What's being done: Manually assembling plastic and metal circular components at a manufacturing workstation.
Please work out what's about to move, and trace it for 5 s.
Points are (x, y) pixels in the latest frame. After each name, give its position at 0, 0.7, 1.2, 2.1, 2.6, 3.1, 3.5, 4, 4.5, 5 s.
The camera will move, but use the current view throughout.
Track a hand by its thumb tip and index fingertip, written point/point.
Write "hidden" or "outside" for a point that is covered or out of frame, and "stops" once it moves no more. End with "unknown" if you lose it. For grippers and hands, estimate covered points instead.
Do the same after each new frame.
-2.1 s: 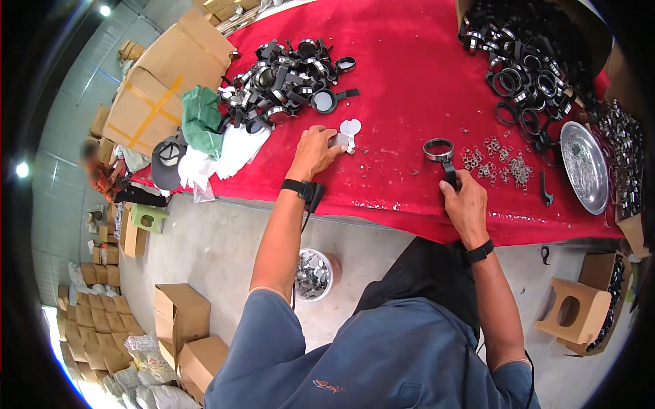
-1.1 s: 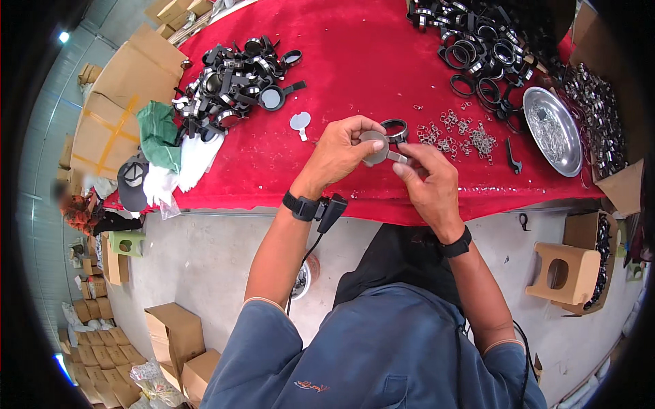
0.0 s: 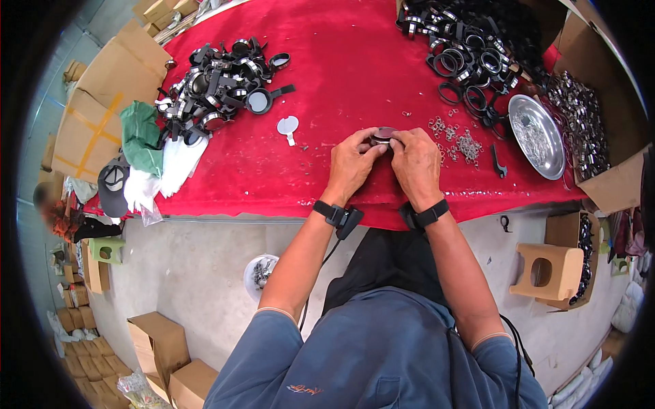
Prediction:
small wire spring: (406, 113) (406, 113) (406, 113) (406, 113) (379, 143) (377, 142) (379, 144) (379, 144) hidden hidden
left hand: (381, 148)/(374, 130) (371, 147)/(371, 131) (366, 152)/(365, 130) (380, 166)/(371, 135) (374, 153)/(374, 128) (371, 140)/(374, 127) (371, 141)/(374, 127) (370, 139)/(372, 127) (374, 138)/(374, 125) (370, 142)/(371, 128)
right hand: (395, 141)/(394, 132) (391, 131)/(397, 135) (383, 137)/(383, 144) (409, 111)/(405, 108) (389, 138)/(384, 135) (387, 139)/(382, 136) (392, 145)/(386, 139) (393, 151)/(385, 142) (393, 164)/(389, 143) (535, 137)/(535, 135)

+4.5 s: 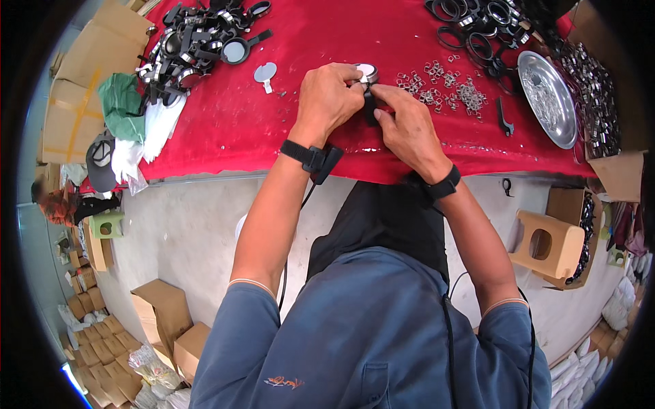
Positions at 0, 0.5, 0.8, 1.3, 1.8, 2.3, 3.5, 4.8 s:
thin metal pin: hidden hidden hidden (536, 99) (435, 110) (427, 126) (374, 85) (366, 83)
right hand: (380, 110)/(375, 87) (545, 100)/(545, 98) (531, 109)/(533, 106) (539, 94)/(537, 96) (443, 114)/(446, 111) (438, 122)/(439, 120) (384, 90)/(377, 87) (368, 80)/(366, 76)

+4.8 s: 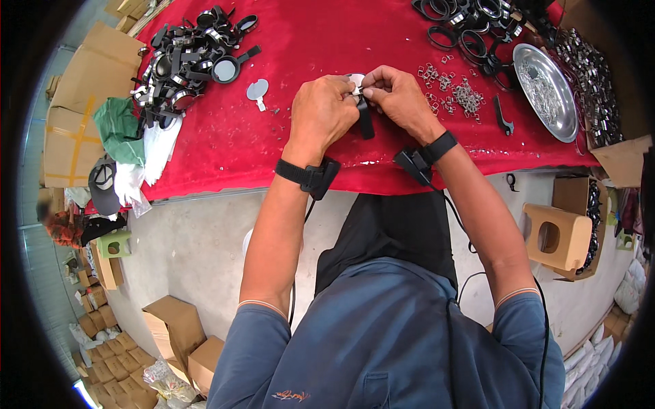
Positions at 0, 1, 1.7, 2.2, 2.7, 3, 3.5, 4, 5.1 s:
black ring handle with steel band: (358, 89) (360, 87) (359, 88) (360, 91) (355, 89) (356, 92) (355, 97) (341, 97) hidden
round metal lid with tab: (356, 80) (359, 81) (357, 81) (358, 82) (353, 79) (354, 83) (355, 89) (344, 89) hidden
black plastic lever tool: (503, 117) (503, 117) (486, 94) (370, 85) (363, 82) (369, 92) (404, 102) (440, 100) (507, 107)
left hand: (350, 96)/(350, 82) (354, 95)/(352, 83) (372, 117)/(352, 85) (372, 110)/(355, 86) (359, 98)/(357, 82) (367, 110)/(355, 87) (364, 123)/(349, 86) (341, 123)/(332, 87) (429, 47)/(432, 38)
right hand: (363, 89)/(361, 85) (385, 107)/(376, 92) (479, 101)/(481, 88) (376, 93)/(380, 82) (364, 92)/(373, 85) (370, 99)/(373, 91) (403, 106)/(401, 98) (446, 105)/(443, 97) (501, 111)/(510, 90)

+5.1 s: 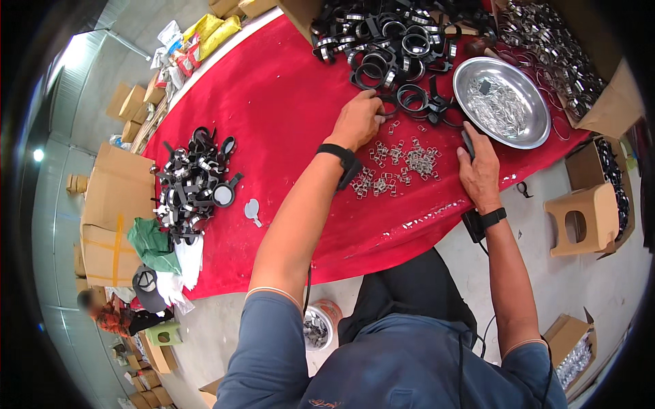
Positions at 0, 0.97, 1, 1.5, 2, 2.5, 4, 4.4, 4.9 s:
black ring handle with steel band: (384, 105) (325, 224) (323, 227) (332, 189) (333, 192) (326, 194) (342, 191) (339, 190) (339, 197)
round metal lid with tab: (252, 210) (252, 210) (252, 210) (258, 202) (238, 206) (306, 201) (338, 187) (336, 187) (337, 195)
left hand: (380, 116)/(380, 105) (312, 202)/(325, 213) (310, 204)/(324, 214) (261, 201)/(248, 197) (241, 211)/(240, 210) (310, 203)/(317, 203) (349, 194)/(338, 178) (343, 196)/(337, 181) (328, 202)/(318, 181)
right hand: (465, 149)/(465, 123) (354, 239)/(356, 219) (353, 240)/(355, 222) (348, 206)/(356, 193) (352, 209)/(356, 190) (330, 218)/(322, 208) (352, 189)/(353, 183) (349, 186)/(356, 181) (347, 190)/(350, 180)

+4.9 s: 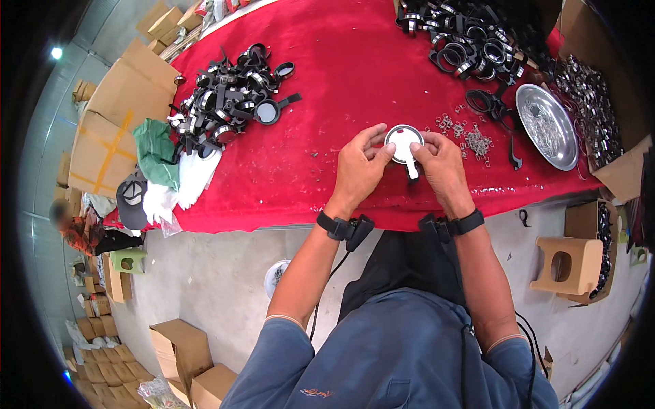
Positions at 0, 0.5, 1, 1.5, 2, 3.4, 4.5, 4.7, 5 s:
round metal lid with tab: (404, 143) (391, 138) (397, 138) (397, 137) (403, 134) stops
small wire spring: hidden hidden (453, 157) (453, 162) (428, 147) (408, 146) hidden hidden hidden
left hand: (395, 147)/(386, 126) (384, 151)/(377, 127) (395, 169)/(391, 140) (397, 170)/(391, 140) (407, 161)/(402, 134) (398, 146)/(400, 134) (396, 147)/(400, 134) stops
right hand: (412, 143)/(412, 137) (395, 135)/(396, 143) (452, 153)/(454, 150) (457, 159)/(460, 157) (435, 147)/(434, 142) (418, 154)/(414, 145) (545, 136)/(546, 132) (535, 142)/(534, 138) (534, 139)/(536, 139)

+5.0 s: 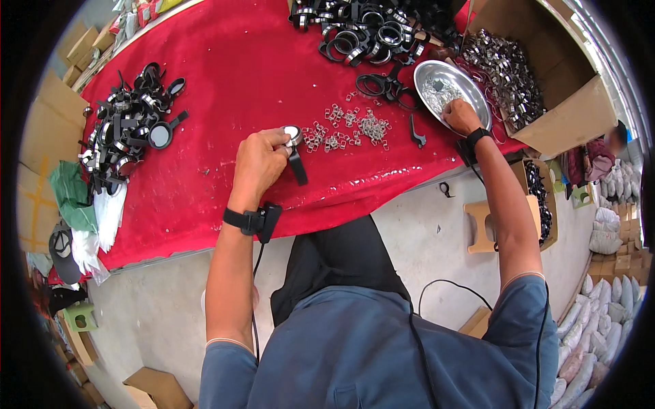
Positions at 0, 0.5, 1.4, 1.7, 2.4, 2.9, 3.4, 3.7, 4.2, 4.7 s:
thin metal pin: hidden hidden (349, 151) (350, 167) (352, 163) (307, 138) (300, 141) (299, 140) (299, 142) hidden
right hand: (442, 114)/(445, 114) (443, 117)/(445, 114) (358, 151)/(356, 147) (357, 167)/(354, 159) (355, 168)/(355, 163) (312, 133)/(309, 135) (302, 135)/(300, 143) (300, 137)/(299, 145) (303, 150)/(302, 141) (320, 151)/(320, 127)

